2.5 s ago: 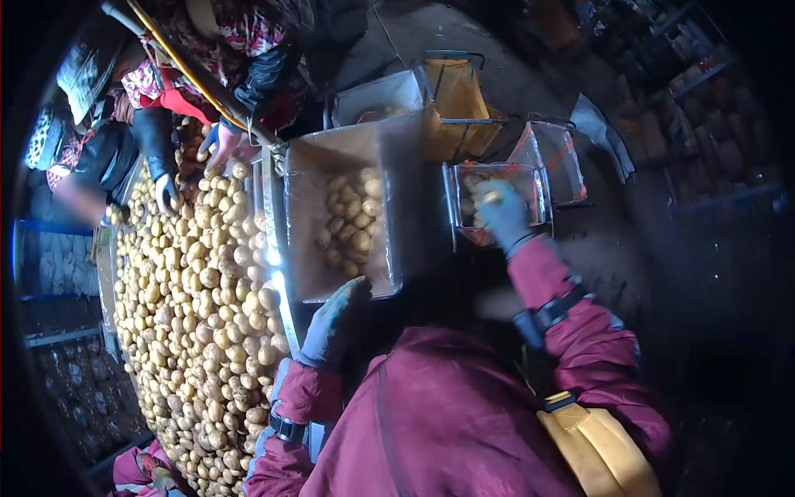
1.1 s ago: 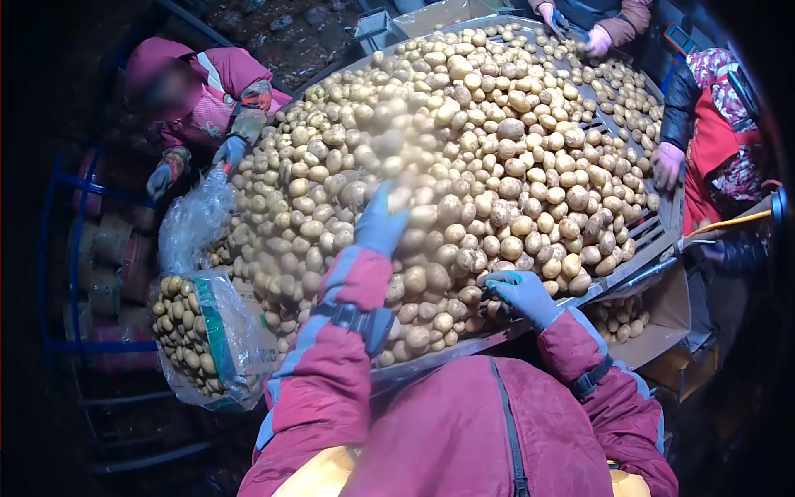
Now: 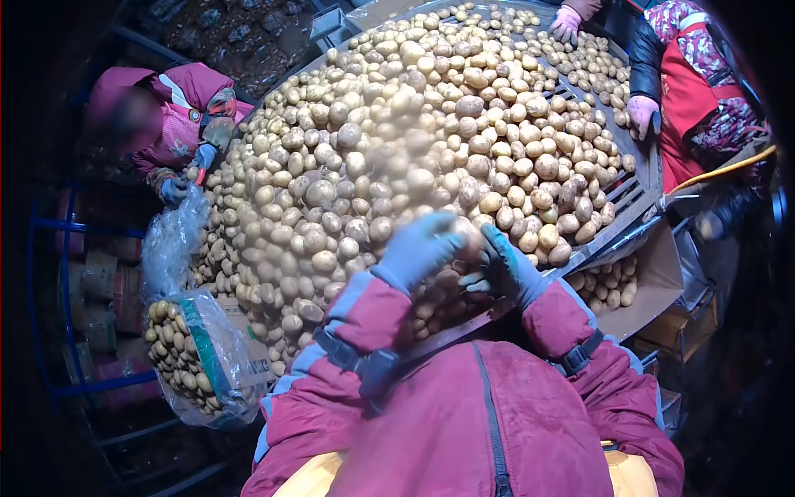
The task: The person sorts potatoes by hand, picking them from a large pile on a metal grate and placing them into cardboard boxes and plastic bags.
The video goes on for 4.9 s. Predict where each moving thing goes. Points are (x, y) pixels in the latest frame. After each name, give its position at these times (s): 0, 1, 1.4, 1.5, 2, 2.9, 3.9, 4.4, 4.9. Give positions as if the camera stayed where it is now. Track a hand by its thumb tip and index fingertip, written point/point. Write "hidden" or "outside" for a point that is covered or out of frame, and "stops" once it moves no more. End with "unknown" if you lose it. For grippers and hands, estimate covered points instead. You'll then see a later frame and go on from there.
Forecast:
brown mottled potato: (465, 236) (524, 296) (542, 279) (547, 279) (550, 295) (602, 355) (620, 354) (592, 331) (547, 296)
round brownish potato: hidden hidden hidden hidden (494, 197) (586, 309) (588, 329) (576, 324) (487, 287)
small brownish potato: hidden hidden hidden hidden (471, 209) (562, 317) (566, 338) (555, 334) hidden
left hand: (460, 234)/(456, 222) (428, 171)/(436, 166) (469, 185)/(479, 180) (466, 197)/(483, 187) (491, 190)/(500, 187) (593, 297)/(591, 296) (594, 320)/(593, 315) (568, 336)/(587, 297) (488, 241)/(516, 257)
right hand: (479, 238)/(463, 244) (522, 258)/(503, 274) (555, 247)/(520, 254) (560, 247)/(526, 253) (550, 270)/(532, 264) (622, 328)/(594, 329) (637, 344)/(633, 328) (570, 325)/(576, 293) (556, 268)/(534, 274)

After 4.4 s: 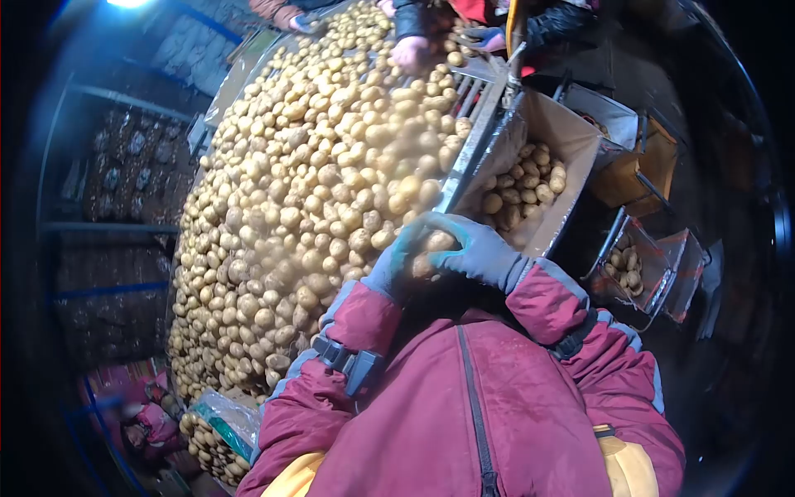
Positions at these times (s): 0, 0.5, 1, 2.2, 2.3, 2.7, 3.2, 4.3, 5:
brown mottled potato: (493, 238) (407, 238) (401, 269) (692, 290) hidden hidden hidden hidden hidden
round brownish potato: (440, 244) (355, 265) (366, 257) (701, 274) hidden hidden hidden hidden hidden
left hand: (438, 259)/(433, 214) (326, 230)/(368, 226) (331, 230)/(367, 219) (408, 277)/(393, 249) (406, 276)/(392, 250) (402, 277)/(383, 249) (322, 303)/(284, 285) (259, 215)/(249, 205) (315, 229)/(322, 230)
right hand: (438, 248)/(431, 217) (396, 211)/(385, 229) (369, 241)/(368, 247) (706, 271)/(710, 268) (711, 267)/(712, 264) (546, 192)/(533, 187) (414, 166)/(408, 169) (387, 186)/(384, 192) (314, 246)/(320, 228)

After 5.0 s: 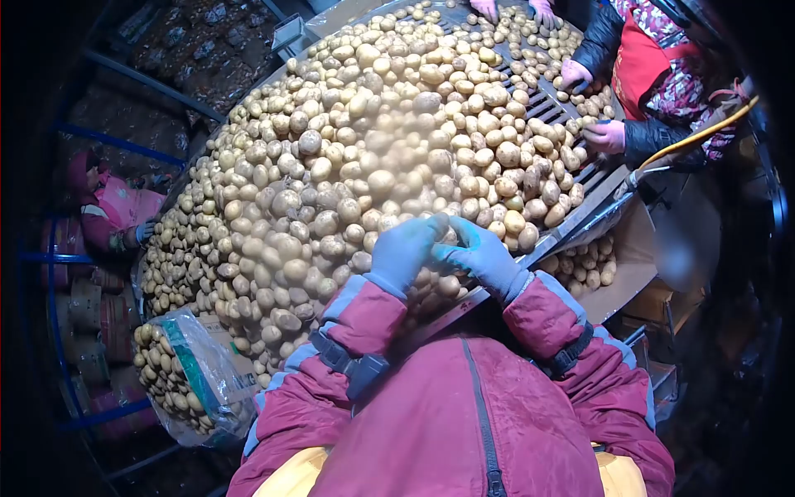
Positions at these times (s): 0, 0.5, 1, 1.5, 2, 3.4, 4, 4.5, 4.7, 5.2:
rough brown potato: hidden (498, 279) (623, 347) (614, 348) hidden hidden hidden hidden hidden hidden
left hand: (436, 224)/(437, 227) (459, 256)/(460, 260) (501, 282)/(502, 272) (517, 275)/(517, 269) (530, 313)/(534, 272) (502, 282)/(510, 255) stops
right hand: (436, 247)/(435, 223) (507, 275)/(485, 270) (626, 356)/(619, 335) (626, 339)/(612, 329) (540, 282)/(519, 284) (630, 404)/(627, 402) (626, 372)/(628, 374) (625, 368)/(627, 369) stops

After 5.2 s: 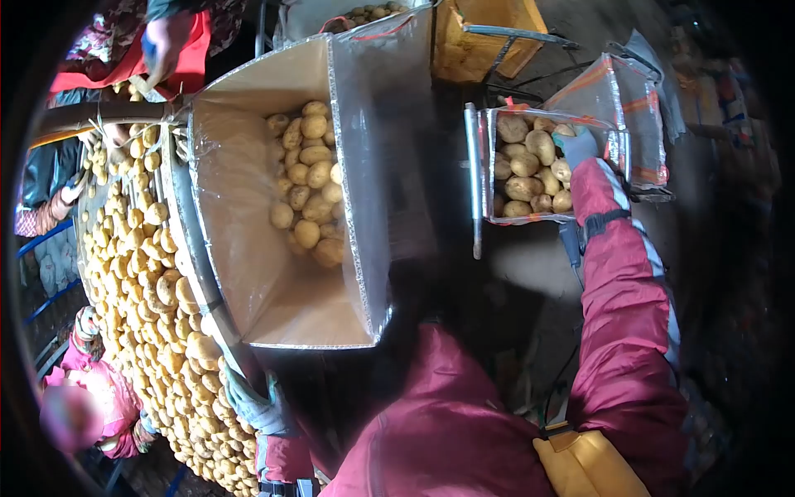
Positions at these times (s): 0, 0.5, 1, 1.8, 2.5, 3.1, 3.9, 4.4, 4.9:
small tan potato: (563, 133) (647, 144) hidden hidden hidden hidden hidden hidden hidden
large tan potato: hidden hidden hidden hidden hidden (158, 436) (282, 430) (679, 200) hidden
left hand: (266, 374)/(226, 366) (270, 377)/(226, 367) (233, 406)/(203, 385) (203, 456)/(197, 428) (122, 331)/(121, 322) (141, 448)/(144, 394) (268, 458)/(256, 414) (261, 434)/(263, 400) (225, 428)/(208, 404)
right hand: (553, 133)/(567, 127) (659, 142)/(665, 130) (187, 352)/(196, 355) (200, 469)/(218, 456) (181, 391)/(208, 406) (156, 451)/(168, 431) (292, 453)/(282, 407) (673, 210)/(674, 183) (261, 338)/(261, 322)

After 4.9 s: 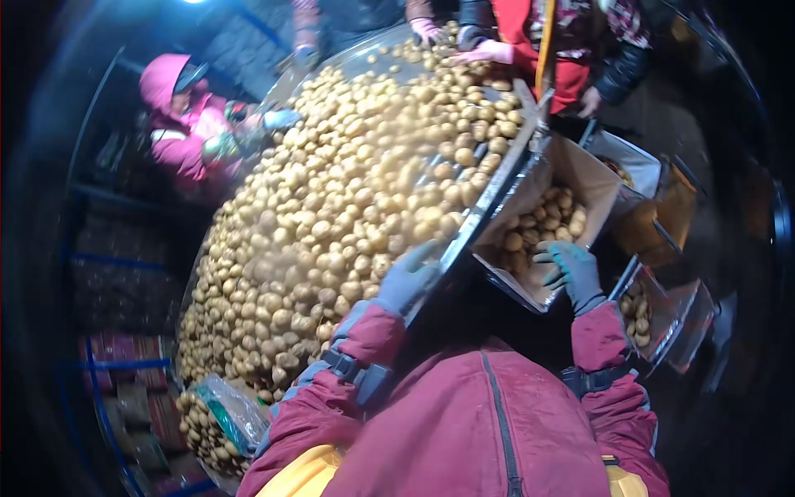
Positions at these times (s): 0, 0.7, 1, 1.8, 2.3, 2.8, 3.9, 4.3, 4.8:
left hand: (433, 268)/(427, 246) (374, 217)/(347, 186) (361, 176)/(343, 161) (289, 232)/(297, 218) (316, 245)/(321, 235) (349, 287)/(342, 260) (295, 219)/(288, 212) (270, 199)/(277, 197) (362, 224)/(373, 236)
right hand: (556, 249)/(546, 246) (394, 232)/(393, 225) (412, 164)/(414, 159) (390, 262)/(387, 248) (389, 217)/(381, 241) (393, 227)/(385, 247) (379, 229)/(376, 246) (380, 223)/(378, 240) (373, 225)/(368, 238)

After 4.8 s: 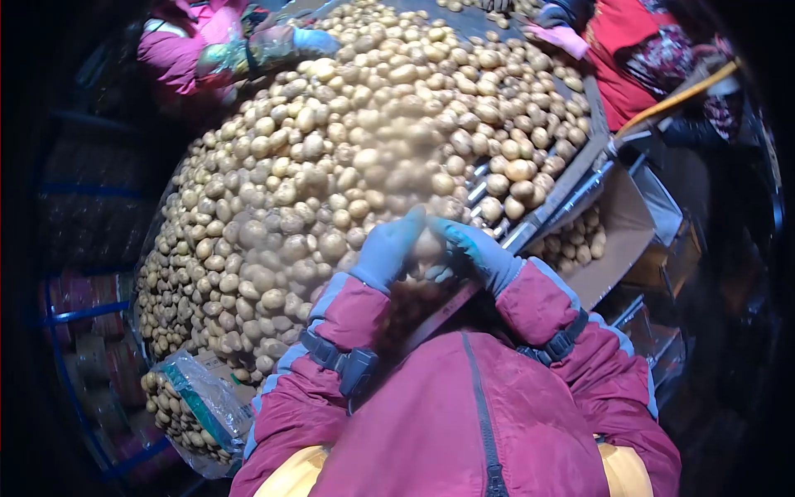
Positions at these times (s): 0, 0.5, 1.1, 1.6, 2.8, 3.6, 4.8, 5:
oval tan potato: (426, 244) (561, 270) hidden hidden hidden hidden hidden hidden
oval yellow potato: hidden hidden hidden hidden (475, 268) (686, 391) hidden hidden
left hand: (420, 217)/(425, 230) (372, 243)/(358, 217) (263, 243)/(248, 236) (292, 187)/(296, 179) (448, 269)/(452, 255) (561, 332)/(563, 320) (401, 184)/(381, 159) (337, 134)/(326, 121)
right hand: (434, 222)/(415, 230) (574, 263)/(563, 248) (463, 233)/(449, 236) (409, 234)/(399, 242) (463, 272)/(447, 260) (682, 399)/(681, 396) (436, 200)/(425, 202) (434, 203)/(423, 208)

